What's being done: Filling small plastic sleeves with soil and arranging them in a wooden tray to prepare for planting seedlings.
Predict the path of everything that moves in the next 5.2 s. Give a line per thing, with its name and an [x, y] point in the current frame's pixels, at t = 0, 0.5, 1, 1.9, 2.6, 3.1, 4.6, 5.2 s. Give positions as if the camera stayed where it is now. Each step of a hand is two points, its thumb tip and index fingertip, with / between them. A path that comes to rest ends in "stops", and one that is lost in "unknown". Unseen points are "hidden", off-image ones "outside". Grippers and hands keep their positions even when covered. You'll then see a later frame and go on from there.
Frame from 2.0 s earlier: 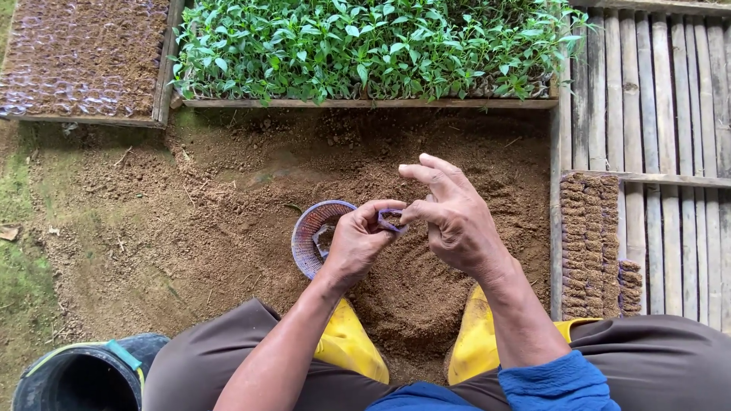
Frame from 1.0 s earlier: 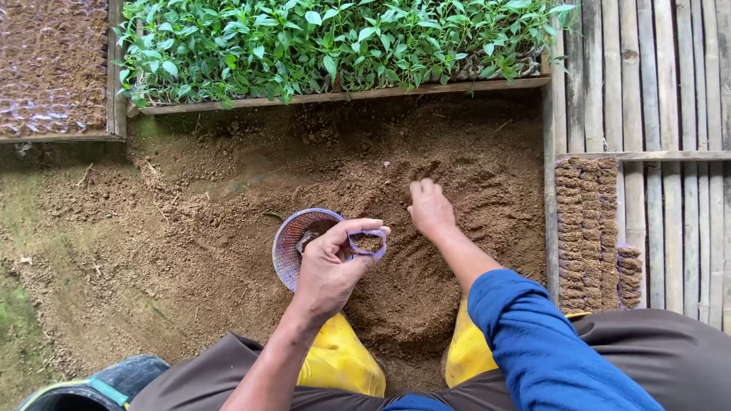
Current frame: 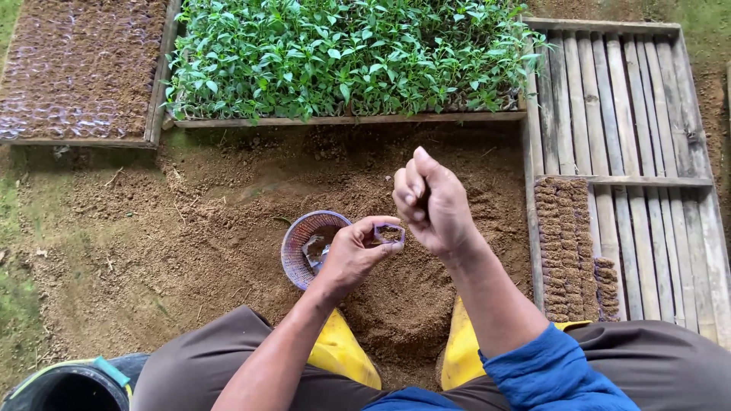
small plastic sleeve filled with soil: [389, 235] [391, 236] [372, 219] [376, 218] [374, 220] [369, 217] [396, 239] [395, 238]
left hand: [401, 249]/[398, 222] [404, 250]/[400, 224] [385, 233]/[379, 202] [391, 232]/[381, 196] [385, 231]/[374, 194] [380, 230]/[371, 194] [410, 253]/[406, 225] [408, 253]/[406, 225]
right hand: [422, 149]/[423, 192] [399, 165]/[408, 211] [397, 207]/[379, 215] [406, 212]/[375, 209] [402, 216]/[366, 209] [401, 217]/[369, 212] [407, 168]/[415, 223] [403, 173]/[401, 235]

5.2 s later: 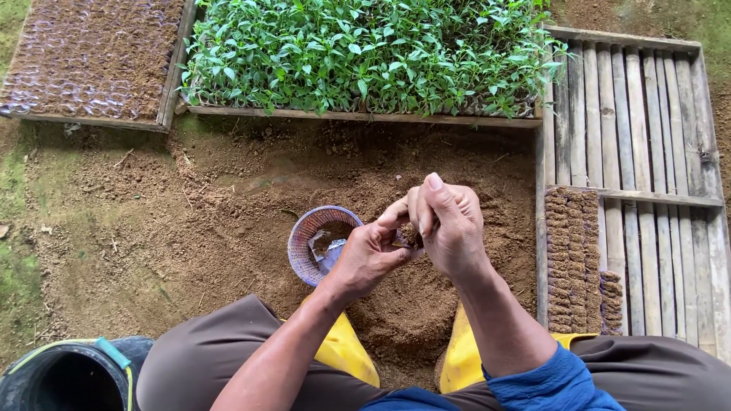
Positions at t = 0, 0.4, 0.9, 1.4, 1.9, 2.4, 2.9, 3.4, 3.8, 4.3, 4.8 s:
small plastic sleeve filled with soil: [408, 237] [405, 228] [393, 228] [391, 240] [388, 240] [390, 247] [389, 243] [386, 242] [384, 242] [384, 250] [383, 249]
left hand: [420, 253]/[420, 225] [409, 249]/[408, 224] [412, 247]/[412, 213] [406, 256]/[411, 225] [405, 260]/[411, 231] [405, 266]/[412, 237] [408, 260]/[411, 235] [405, 259]/[408, 236] [404, 258]/[406, 231] [405, 265]/[410, 238] [402, 266]/[408, 233]
right hand: [428, 172]/[422, 234] [443, 182]/[381, 203] [443, 238]/[387, 221] [450, 232]/[381, 233] [441, 228]/[386, 238] [438, 227]/[387, 241] [434, 240]/[392, 235] [445, 230]/[389, 236] [438, 234]/[384, 248] [445, 239]/[380, 244] [437, 234]/[379, 242]

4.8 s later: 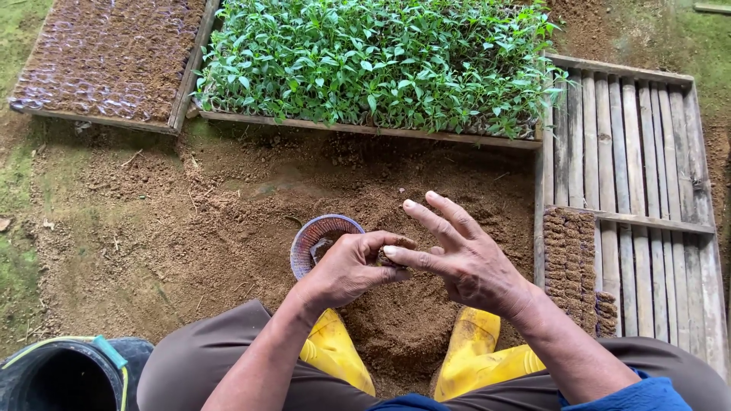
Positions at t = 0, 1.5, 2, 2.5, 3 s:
left hand: [410, 275]/[416, 243] [409, 269]/[409, 234] [413, 277]/[419, 252] [411, 280]/[416, 238] [391, 281]/[393, 207]
right hand: [444, 246]/[389, 250] [415, 267]/[402, 220] [408, 293]/[385, 246] [416, 281]/[401, 227] [410, 260]/[408, 257]

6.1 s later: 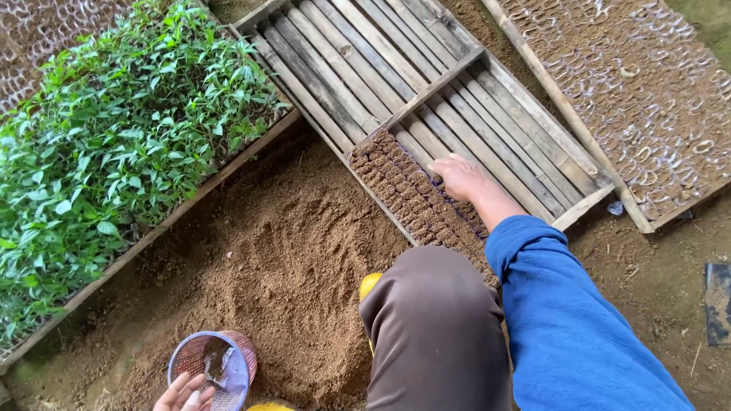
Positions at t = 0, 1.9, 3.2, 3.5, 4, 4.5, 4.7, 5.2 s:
empty clear plastic sleeve: hidden hidden [185, 400] [189, 381] [191, 373] [191, 386] [187, 390] [187, 395]
right hand: [455, 180]/[430, 168] [311, 272]/[286, 243] [192, 386]/[191, 380] [196, 359]/[196, 363] [191, 370]/[194, 372] [182, 379]/[205, 385] [180, 382]/[213, 389] [164, 388]/[194, 401]

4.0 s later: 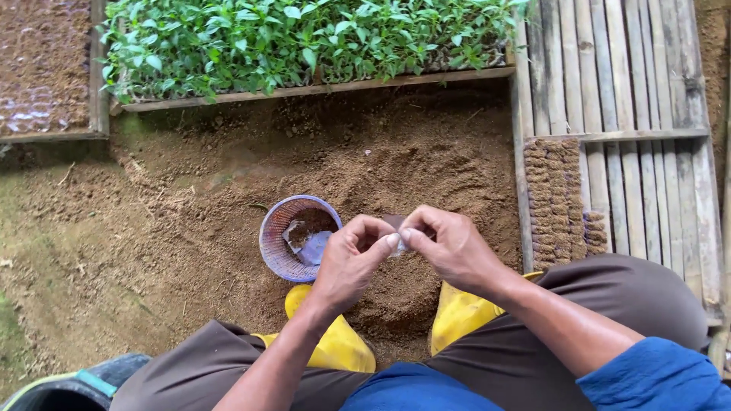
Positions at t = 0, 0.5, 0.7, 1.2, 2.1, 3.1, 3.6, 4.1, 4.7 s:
empty clear plastic sleeve: [395, 235] [396, 246] [395, 248] [399, 252] [399, 244] [389, 242] [390, 236] [396, 235] [387, 234]
left hand: [399, 239]/[397, 232] [393, 239]/[397, 246] [389, 234]/[394, 252] [391, 236]/[394, 257] [395, 230]/[394, 227] [368, 213]/[392, 233] [374, 220]/[386, 221] [392, 232]/[392, 237] [366, 213]/[388, 218]
right hand: [402, 233]/[400, 237] [398, 236]/[405, 253] [397, 237]/[415, 261] [400, 234]/[398, 260] [400, 230]/[398, 244] [403, 223]/[402, 247] [399, 232]/[401, 239] [397, 240]/[401, 228] [402, 227]/[400, 235]

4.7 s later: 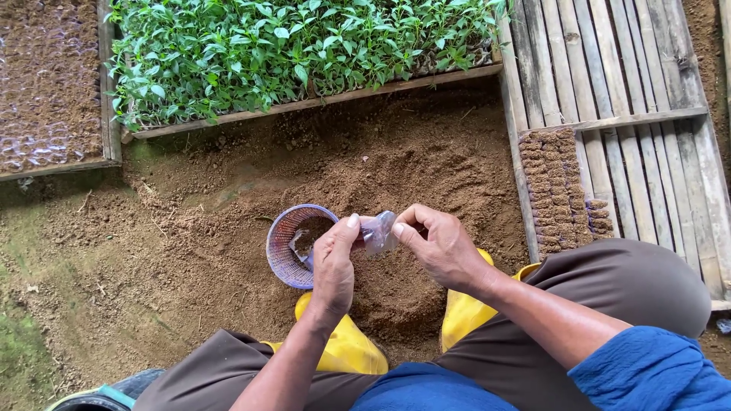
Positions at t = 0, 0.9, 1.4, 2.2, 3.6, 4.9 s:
empty clear plastic sleeve: [378, 232] [385, 235] [392, 232] [391, 229] [395, 228] [397, 230]
left hand: [356, 213]/[378, 217] [356, 212]/[381, 219] [386, 227]/[390, 243] [386, 231]/[384, 232] [376, 231]/[382, 235] [389, 236]/[384, 237]
right hand: [393, 225]/[392, 233] [394, 224]/[392, 234] [389, 225]/[388, 235] [403, 230]/[404, 244] [391, 222]/[399, 241] [396, 220]/[394, 233]

